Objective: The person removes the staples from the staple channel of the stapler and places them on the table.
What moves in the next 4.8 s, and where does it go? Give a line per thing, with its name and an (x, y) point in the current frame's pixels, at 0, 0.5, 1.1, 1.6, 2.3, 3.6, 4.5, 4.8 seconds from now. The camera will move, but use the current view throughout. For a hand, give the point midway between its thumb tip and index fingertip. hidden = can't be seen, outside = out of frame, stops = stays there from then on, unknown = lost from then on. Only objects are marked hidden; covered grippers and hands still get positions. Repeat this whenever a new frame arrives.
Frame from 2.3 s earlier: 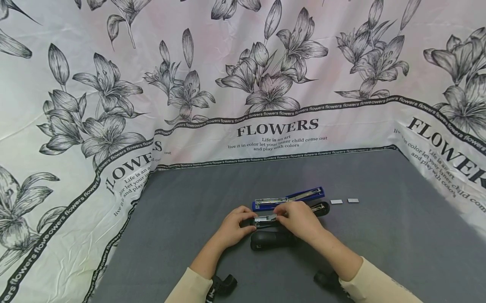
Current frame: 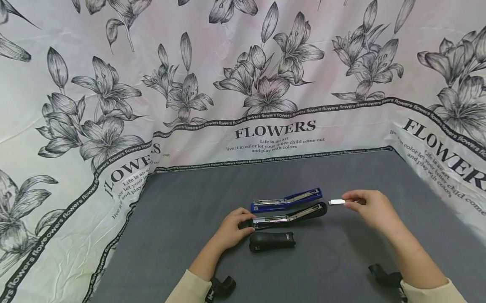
silver staple strip: (338, 202) (338, 213) (338, 218) stops
right hand: (345, 201) (346, 212) (346, 217) (347, 212) (327, 203) (271, 220) (265, 217) (264, 218)

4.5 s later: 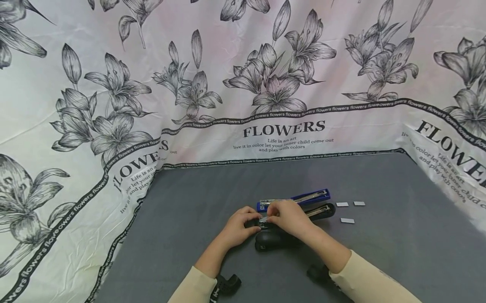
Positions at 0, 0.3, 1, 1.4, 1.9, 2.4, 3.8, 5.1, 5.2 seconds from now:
silver staple strip: (264, 220) (264, 219) (281, 215) (300, 209) (330, 206) (352, 209) (370, 221) stops
left hand: (266, 221) (266, 221) (266, 221) (266, 222) (267, 222) (267, 222) (263, 223) (268, 249) (269, 250)
right hand: (271, 217) (271, 218) (288, 214) (307, 208) (337, 206) (358, 208) (372, 208) (300, 215) (291, 219)

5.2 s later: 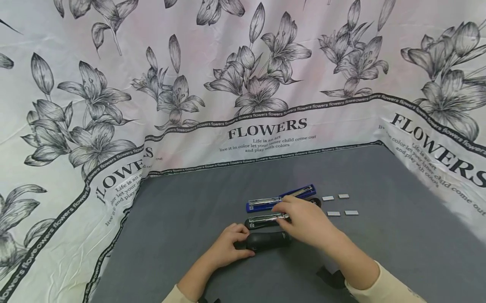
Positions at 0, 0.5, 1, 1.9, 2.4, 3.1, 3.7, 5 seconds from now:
black stapler: (268, 241) (252, 241) (251, 241) (272, 238) (284, 240) (285, 240) (285, 239) (262, 243)
right hand: (278, 216) (255, 241) (254, 243) (275, 225) (299, 221) (320, 226) (323, 228) (279, 242)

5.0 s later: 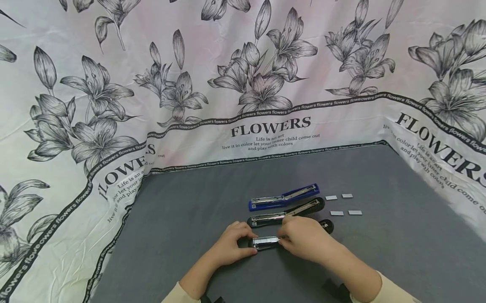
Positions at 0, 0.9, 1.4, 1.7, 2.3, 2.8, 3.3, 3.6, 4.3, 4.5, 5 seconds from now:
silver staple strip: (271, 240) (270, 240) (265, 240) (268, 239) (281, 227) (303, 219) (324, 214) (338, 216) (341, 236) stops
right hand: (283, 241) (279, 239) (272, 235) (273, 234) (287, 224) (310, 217) (330, 214) (343, 216) (348, 234) (347, 235) (342, 223)

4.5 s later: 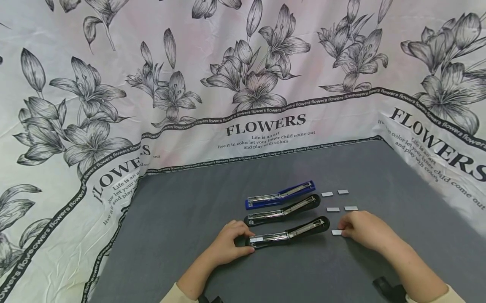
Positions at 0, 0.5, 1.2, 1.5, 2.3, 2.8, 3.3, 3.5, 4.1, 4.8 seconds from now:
silver staple strip: (256, 239) (256, 239) (256, 239) (256, 239) (256, 239) (256, 239) (255, 238) (254, 239) (269, 229) (306, 217)
right hand: (343, 232) (338, 220) (306, 210) (286, 219) (267, 245) (265, 242) (259, 235) (259, 236) (275, 227) (312, 214)

